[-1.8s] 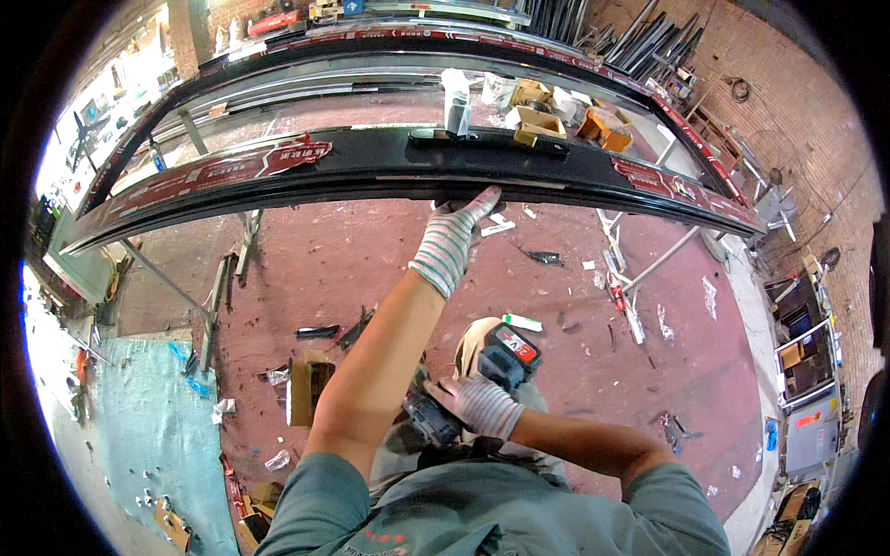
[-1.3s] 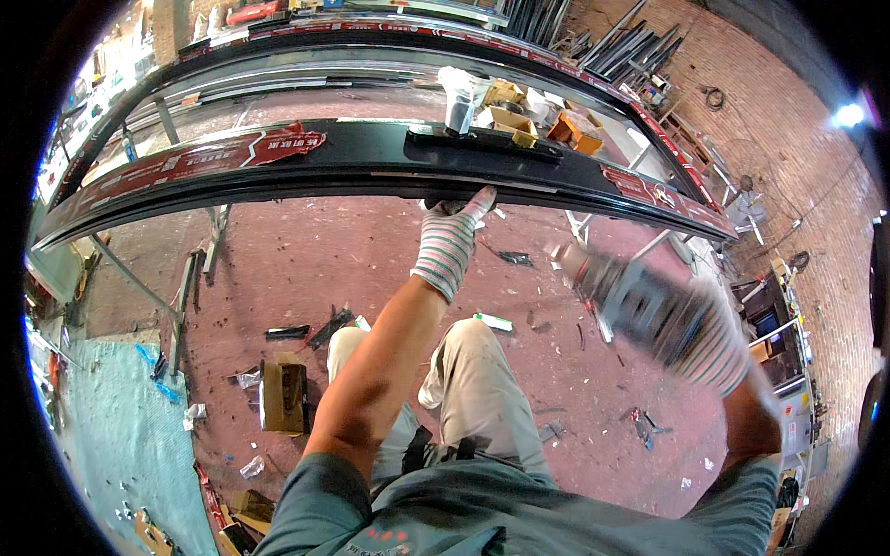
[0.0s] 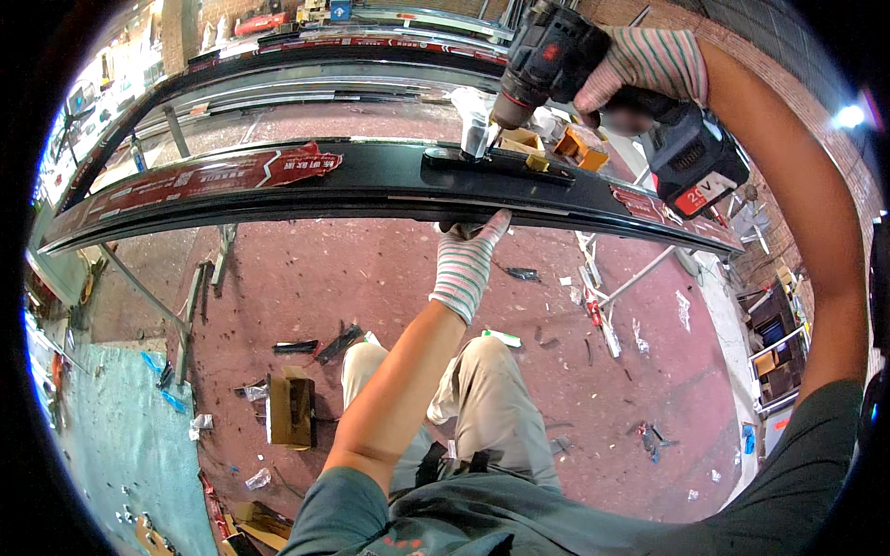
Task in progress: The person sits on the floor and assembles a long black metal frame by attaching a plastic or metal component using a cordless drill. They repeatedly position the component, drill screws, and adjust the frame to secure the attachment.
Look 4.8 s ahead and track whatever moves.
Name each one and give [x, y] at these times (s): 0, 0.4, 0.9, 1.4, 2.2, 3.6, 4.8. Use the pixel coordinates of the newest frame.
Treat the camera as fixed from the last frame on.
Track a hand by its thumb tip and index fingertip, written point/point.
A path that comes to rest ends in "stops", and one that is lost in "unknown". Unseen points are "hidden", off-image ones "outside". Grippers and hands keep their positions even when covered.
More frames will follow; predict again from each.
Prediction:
black and red cordless drill: [559, 58] [572, 56] [567, 54] [571, 54] [657, 54] [708, 269] [579, 422]
left hand: [504, 211]/[489, 223] [519, 214]/[503, 215] [519, 214]/[504, 209] [518, 214]/[502, 212] [512, 227]/[501, 219] [494, 222]/[489, 233] [478, 337]/[474, 333]
right hand: [581, 111]/[585, 109] [594, 101]/[585, 86] [590, 105]/[565, 95] [605, 108]/[600, 104] [672, 105]/[653, 73] [689, 314]/[688, 273] [553, 446]/[553, 426]

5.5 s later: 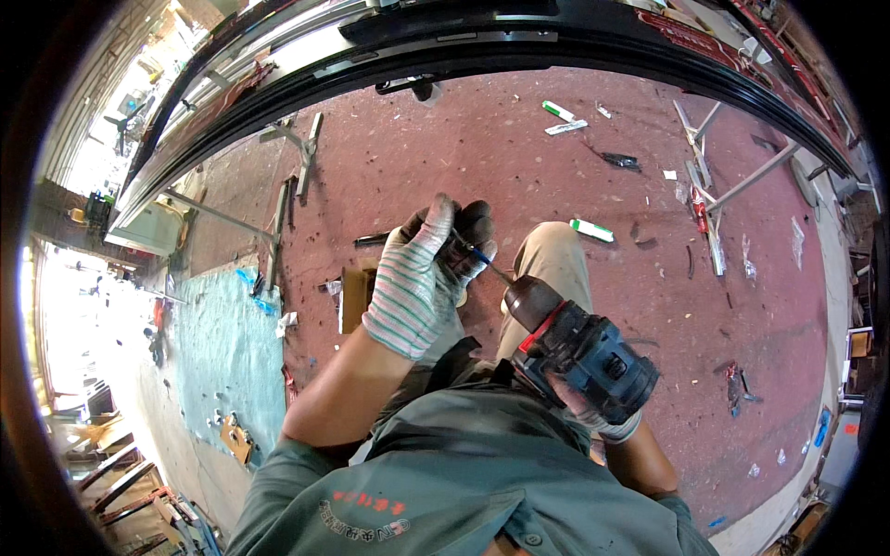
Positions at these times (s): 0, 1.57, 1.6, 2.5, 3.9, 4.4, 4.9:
black and red cordless drill: [587, 359] hidden hidden hidden [581, 401] [581, 392] [652, 345]
long silver screw: hidden hidden hidden [337, 241] [460, 218] [523, 212] hidden
left hand: [439, 203]/[450, 212] [390, 152]/[455, 183] [388, 153]/[454, 183] [312, 187]/[366, 217] [430, 141]/[532, 227] [505, 135]/[570, 241] [443, 152]/[489, 194]

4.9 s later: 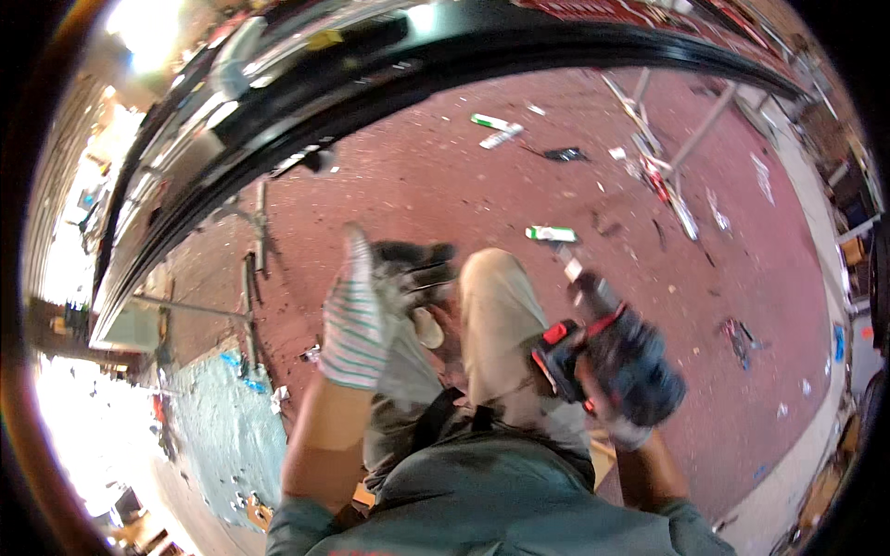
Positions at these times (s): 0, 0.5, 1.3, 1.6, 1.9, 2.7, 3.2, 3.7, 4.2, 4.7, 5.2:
black and red cordless drill: [626, 361] [587, 303] hidden hidden hidden hidden hidden hidden hidden hidden hidden
long silver screw: hidden hidden hidden hidden hidden [319, 46] [343, 25] outside [392, 15] [381, 22] [378, 25]
left hand: [346, 228]/[409, 255] [346, 333]/[355, 338] [379, 312]/[391, 312] [462, 281]/[499, 265] [413, 280]/[485, 251] [277, 173]/[315, 133] [256, 170]/[317, 118] [270, 165]/[330, 121] [269, 165]/[317, 126] stops
right hand: [585, 361]/[583, 340] [598, 282]/[587, 290] [598, 291]/[605, 285] [475, 331]/[471, 305] [466, 328]/[454, 316] [321, 31]/[314, 23] [332, 20]/[338, 2] outside [399, 21]/[387, 10] [386, 26]/[369, 17] [386, 30]/[368, 18]

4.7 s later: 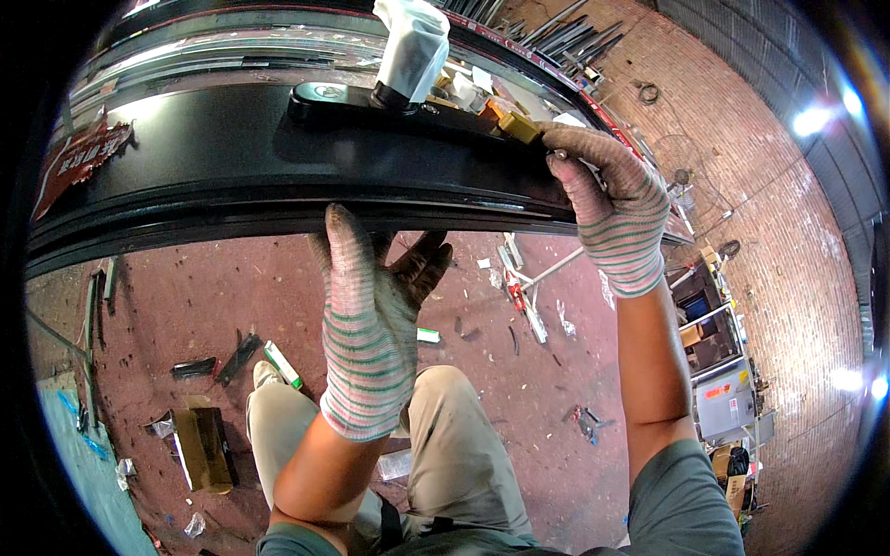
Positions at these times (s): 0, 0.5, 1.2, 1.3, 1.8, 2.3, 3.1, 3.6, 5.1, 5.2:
long silver screw: [559, 153] [555, 154] [601, 171] [608, 174] [539, 230] [526, 217] [522, 213] hidden hidden hidden
right hand: [557, 159]/[553, 138] [556, 163]/[554, 141] [582, 155]/[588, 132] [612, 183]/[624, 161] [521, 253]/[546, 247] [521, 229]/[534, 220] [508, 221]/[534, 220] [513, 217]/[540, 219] [513, 224]/[540, 217] [514, 226]/[539, 219]

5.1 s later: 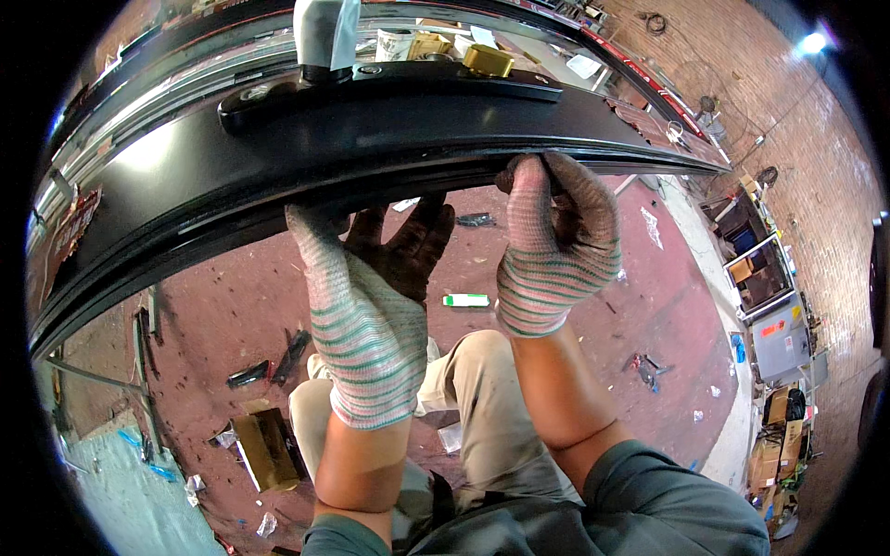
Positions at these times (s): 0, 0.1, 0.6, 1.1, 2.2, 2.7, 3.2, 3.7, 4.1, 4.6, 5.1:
black and red cordless drill: hidden hidden hidden hidden hidden [553, 372] [553, 372] [553, 372] [553, 372] [519, 393] [524, 385]
left hand: [286, 217]/[351, 168] [288, 219]/[348, 170] [301, 214]/[345, 167] [287, 217]/[348, 165] [288, 224]/[338, 166] [287, 219]/[342, 166] [283, 217]/[333, 157] [289, 227]/[324, 161] [302, 225]/[340, 160] [290, 225]/[352, 164] [271, 228]/[332, 162]
right hand: [514, 172]/[544, 159] [516, 174]/[543, 162] [511, 178]/[541, 163] [504, 179]/[532, 160] [507, 172]/[531, 156] [589, 175]/[629, 159] [511, 79]/[493, 48] [525, 71]/[512, 39] [605, 281]/[625, 256] [501, 389]/[506, 384] [507, 395]/[524, 393]

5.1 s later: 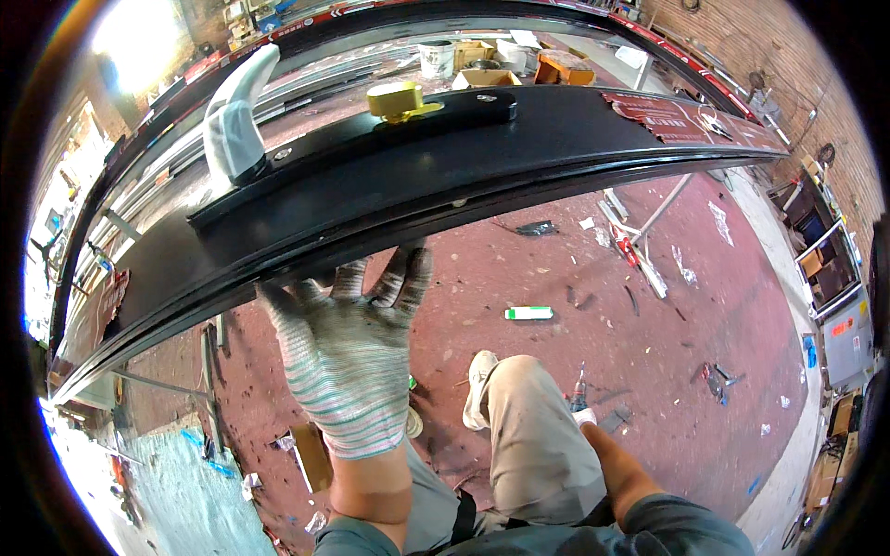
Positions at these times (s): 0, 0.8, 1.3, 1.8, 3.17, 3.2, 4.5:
black and red cordless drill: [580, 403] [731, 383] [700, 450] [636, 446] hidden hidden [621, 446]
long silver screw: [459, 203] [459, 203] [459, 203] [459, 203] hidden hidden [512, 184]
left hand: [258, 292]/[301, 228] [264, 287]/[291, 240] [267, 288]/[296, 243] [263, 283]/[315, 221] [270, 277]/[322, 216] [269, 278]/[322, 215] [262, 281]/[321, 215]
right hand: [564, 413]/[582, 411] [706, 392]/[703, 385] [624, 452]/[632, 425] [589, 426]/[612, 375] unknown

